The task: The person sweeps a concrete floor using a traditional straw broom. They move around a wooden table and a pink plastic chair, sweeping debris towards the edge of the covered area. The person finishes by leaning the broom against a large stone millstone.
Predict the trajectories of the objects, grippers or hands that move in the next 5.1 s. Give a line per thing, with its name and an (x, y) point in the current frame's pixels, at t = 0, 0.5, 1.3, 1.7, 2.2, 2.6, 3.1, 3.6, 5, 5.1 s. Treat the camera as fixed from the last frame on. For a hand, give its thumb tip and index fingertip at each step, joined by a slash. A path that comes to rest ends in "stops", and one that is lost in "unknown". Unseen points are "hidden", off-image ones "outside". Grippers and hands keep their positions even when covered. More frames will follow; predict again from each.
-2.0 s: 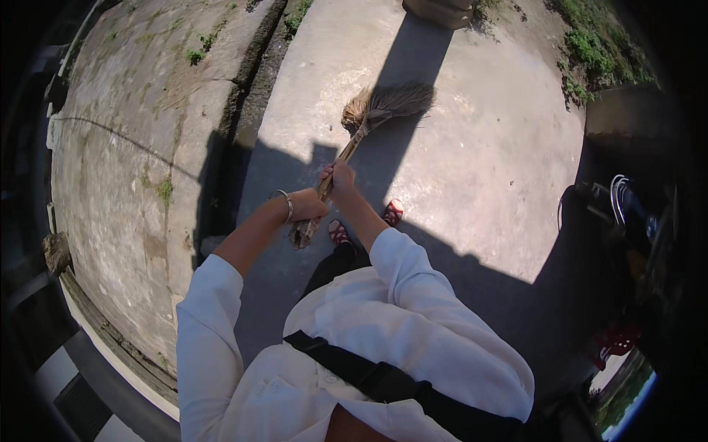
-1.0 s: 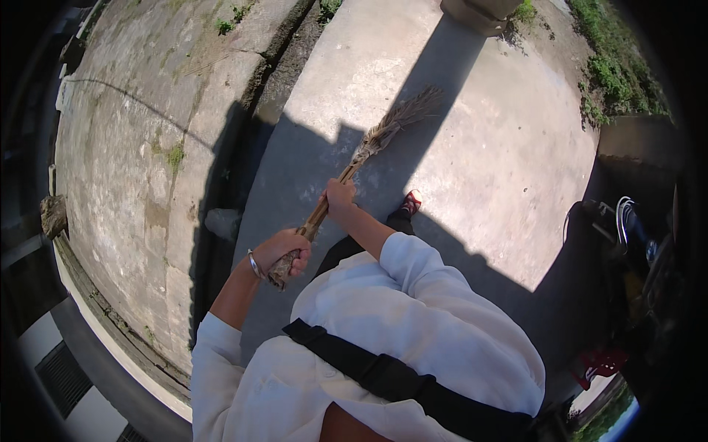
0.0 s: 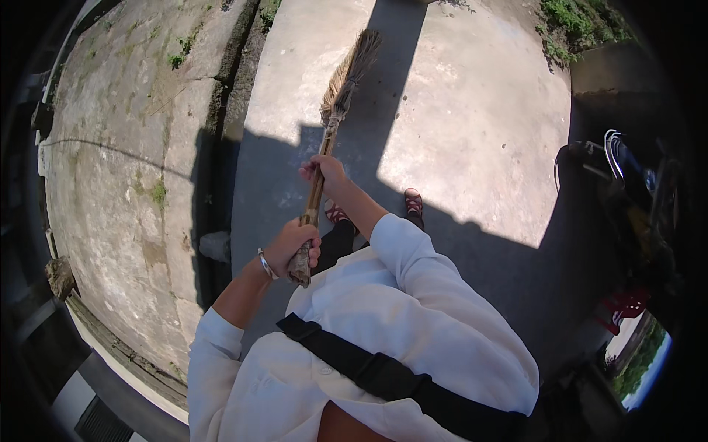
straw broom: (330, 133) (421, 124) (413, 136) (355, 79) (383, 120) (344, 81) (297, 78) (288, 48) (230, 89) (252, 93)
left hand: (319, 230)/(315, 234) (419, 219)/(414, 221) (374, 201)/(371, 204) (331, 203)/(325, 199) (316, 170)/(328, 173) (286, 174)/(294, 174) (233, 129)/(246, 124) (243, 105)/(249, 102) (245, 152)/(245, 159) (263, 156)/(261, 162)
right hand: (314, 158)/(315, 159) (382, 150)/(385, 152) (362, 156)/(359, 157) (321, 110)/(324, 116) (359, 137)/(356, 138) (321, 114)/(320, 117) (279, 102)/(278, 103) (273, 82)/(274, 83) (236, 120)/(237, 125) (256, 117)/(256, 123)

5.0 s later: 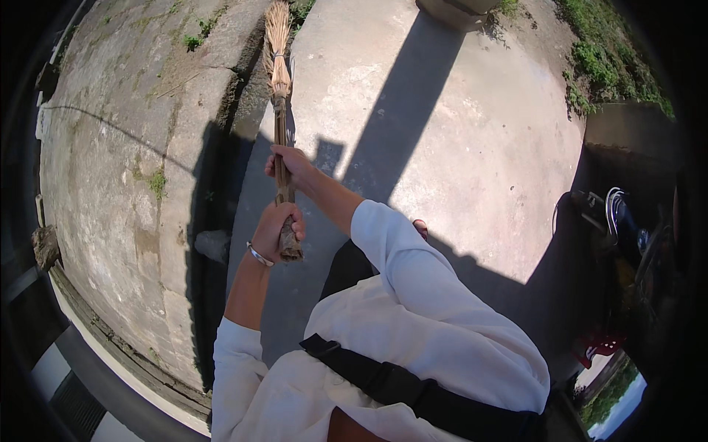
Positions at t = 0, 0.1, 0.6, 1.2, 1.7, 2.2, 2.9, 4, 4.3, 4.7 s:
straw broom: (280, 114) (305, 125) (458, 187) (511, 164) (501, 242) (451, 255) (542, 269) (551, 307) (564, 288) (585, 284)
left hand: (298, 205)/(296, 212) (319, 215)/(317, 222) (432, 282)/(425, 279) (504, 232)/(502, 233) (469, 324)/(463, 316) (459, 320)/(457, 322) (538, 348)/(533, 345) (558, 344)/(556, 345) (574, 321)/(574, 323) (591, 324)/(589, 326)
right hand: (275, 145)/(276, 152) (297, 145)/(297, 152) (418, 197)/(420, 198) (486, 183)/(485, 184) (464, 263)/(465, 254) (426, 273)/(425, 271) (518, 308)/(517, 300) (530, 309)/(531, 310) (544, 289)/(546, 290) (566, 294)/(566, 293)

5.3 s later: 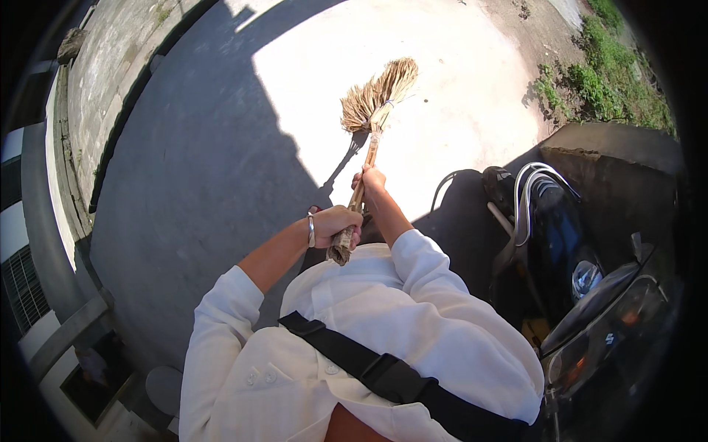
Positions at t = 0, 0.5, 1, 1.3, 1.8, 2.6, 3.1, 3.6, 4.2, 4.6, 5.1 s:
straw broom: (373, 144) (367, 144) (401, 131) (436, 151) (414, 145) (376, 126) (365, 124) (397, 86) (358, 112) (266, 115) (257, 90)
left hand: (362, 226)/(357, 227) (373, 224)/(368, 227) (390, 228)/(387, 227) (390, 204)/(398, 204) (385, 230)/(388, 228) (355, 216)/(349, 218) (347, 207)/(344, 206) (378, 129)/(386, 131) (306, 201)/(314, 203) (205, 152)/(208, 158) (189, 112)/(191, 119)
right hand: (364, 164)/(364, 167) (363, 161)/(363, 163) (392, 149)/(391, 150) (412, 163)/(411, 162) (394, 165)/(395, 166) (358, 150)/(359, 153) (350, 145)/(351, 147) (390, 116)/(389, 117) (344, 149)/(343, 152) (269, 130)/(267, 129) (275, 103)/(272, 104)

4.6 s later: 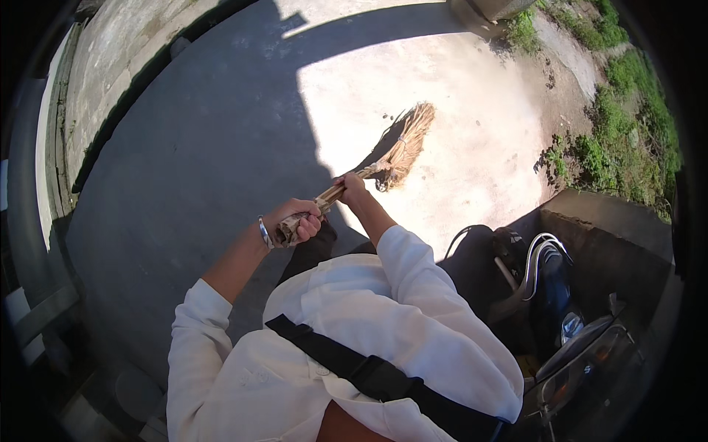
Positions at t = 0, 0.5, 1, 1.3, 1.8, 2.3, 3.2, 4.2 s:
straw broom: (367, 171) (364, 141) (304, 29) (312, 6) outside outside outside outside
left hand: (318, 210)/(320, 216) (296, 150)/(296, 159) (248, 19)/(245, 25) (241, 7)/(237, 9) outside outside outside outside
right hand: (344, 176)/(345, 176) (356, 149)/(355, 150) (297, 51)/(298, 51) (305, 34)/(303, 35) (270, 1)/(269, 0) outside outside outside

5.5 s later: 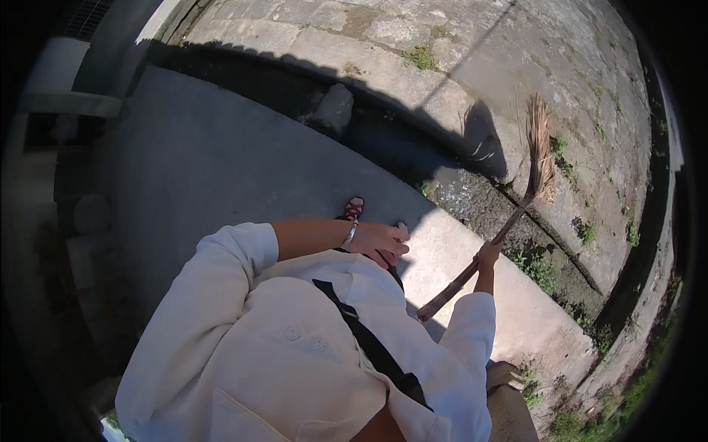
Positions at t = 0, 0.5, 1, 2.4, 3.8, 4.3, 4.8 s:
straw broom: (520, 210) (444, 230) (337, 192) (164, 225) (96, 237) (92, 231) (88, 228)
left hand: (408, 251)/(405, 242) (297, 240)/(306, 240) (225, 289)/(228, 288) (179, 324)/(180, 322) (118, 287)/(119, 286) (116, 277)/(118, 277) (111, 262)/(112, 261)
right hand: (483, 236)/(491, 235) (439, 275)/(443, 274) (309, 176)/(310, 178) (140, 228)/(146, 232) (86, 242)/(86, 242) (82, 236)/(82, 235) (79, 233)/(79, 233)

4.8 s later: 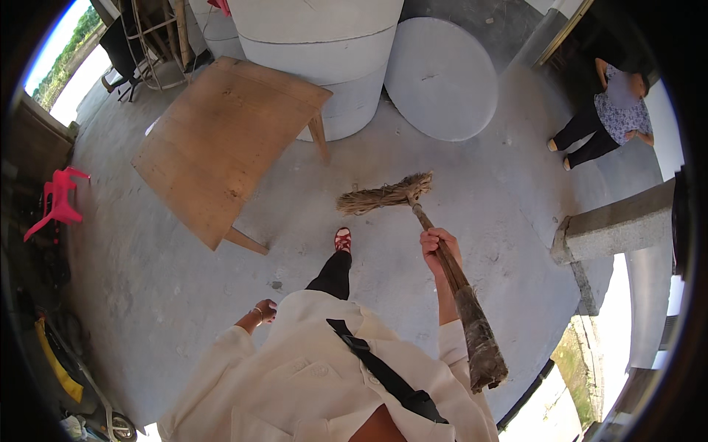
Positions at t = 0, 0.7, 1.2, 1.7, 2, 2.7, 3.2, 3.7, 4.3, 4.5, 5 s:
straw broom: (421, 217) (417, 126) (418, 110) (419, 92) stops
left hand: (274, 312)/(277, 304) (312, 201)/(314, 204) (355, 219)/(351, 215) (374, 176)/(369, 175) (368, 139)/(365, 136) (379, 75)/(383, 74) (323, 229)/(329, 233) (335, 182)/(334, 191) (422, 130)/(417, 131) (368, 141)/(363, 143) (347, 176)/(346, 189)
right hand: (433, 227)/(433, 232) (430, 96)/(430, 99) (431, 81)/(430, 80) (455, 76)/(443, 75) (471, 87)/(463, 85) (518, 31)/(514, 32) (440, 59)/(440, 63) (455, 107)/(453, 111) (446, 87)/(441, 87) (418, 104)/(413, 103) (406, 137)/(399, 134)

